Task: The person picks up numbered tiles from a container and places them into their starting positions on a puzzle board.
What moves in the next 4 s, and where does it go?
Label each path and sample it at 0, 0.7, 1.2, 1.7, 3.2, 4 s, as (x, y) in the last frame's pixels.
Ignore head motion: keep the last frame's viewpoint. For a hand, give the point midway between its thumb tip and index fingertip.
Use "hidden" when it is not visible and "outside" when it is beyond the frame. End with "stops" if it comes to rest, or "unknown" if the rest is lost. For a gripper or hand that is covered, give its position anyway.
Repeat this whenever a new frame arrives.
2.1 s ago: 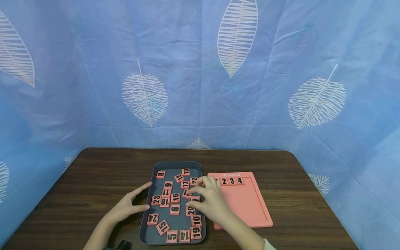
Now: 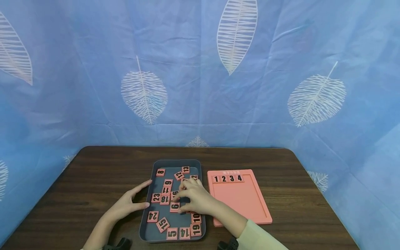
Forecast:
pink number 5 tile: (173, 233) (173, 233) (173, 233) (170, 233) (198, 194) (234, 174)
right hand: (179, 208) (179, 223) (179, 234) (176, 233) (203, 198) (239, 177)

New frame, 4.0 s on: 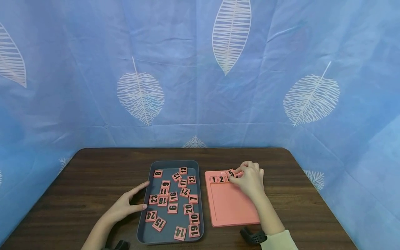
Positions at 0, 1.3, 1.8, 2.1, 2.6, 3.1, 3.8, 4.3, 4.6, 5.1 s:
pink number 5 tile: (231, 174) (245, 178) stops
right hand: (236, 177) (250, 180) (250, 178) (250, 177) (239, 172) (210, 183) (182, 206) (179, 211) (179, 212) (179, 208)

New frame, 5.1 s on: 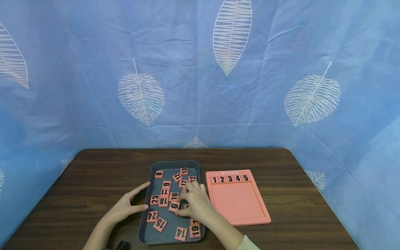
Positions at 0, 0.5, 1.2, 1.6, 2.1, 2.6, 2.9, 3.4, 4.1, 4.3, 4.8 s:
pink number 6 tile: (174, 206) (191, 192) (215, 183) (219, 187) stops
right hand: (180, 209) (197, 196) (221, 188) (224, 192) (223, 193) (223, 191) (223, 189) (213, 190) (198, 197) (196, 198) (198, 200)

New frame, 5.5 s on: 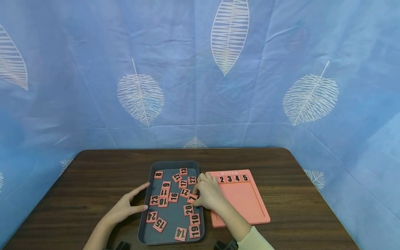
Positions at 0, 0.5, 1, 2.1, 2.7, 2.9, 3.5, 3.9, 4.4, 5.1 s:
pink number 7 tile: (193, 199) (191, 194) (200, 187) (223, 185) stops
right hand: (197, 201) (196, 197) (204, 191) (229, 188) (228, 189) (229, 189) (230, 188) (223, 182) (192, 174) (167, 171)

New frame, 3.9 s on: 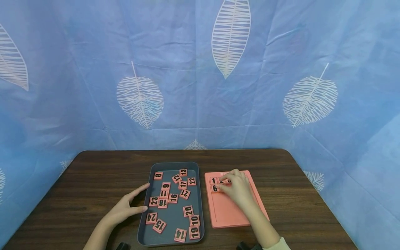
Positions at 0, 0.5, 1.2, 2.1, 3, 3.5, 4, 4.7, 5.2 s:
pink number 8 tile: (158, 176) (158, 176) (158, 176) (159, 177) (159, 174) (165, 173) (177, 173) (202, 176) (222, 182)
right hand: (223, 184) (193, 176) (167, 173) (164, 177) (164, 177) (170, 175) (182, 176) (207, 179) (226, 185)

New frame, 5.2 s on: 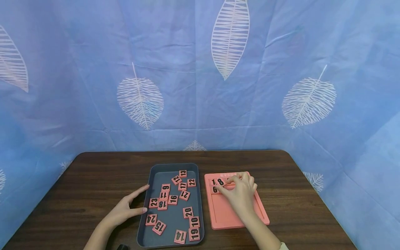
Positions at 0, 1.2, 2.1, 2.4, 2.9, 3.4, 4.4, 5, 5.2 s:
pink number 8 tile: (221, 182) (231, 189) stops
right hand: (225, 185) (236, 193) (234, 186) (222, 186) (193, 182) (175, 181) (171, 188) (172, 186) (173, 184)

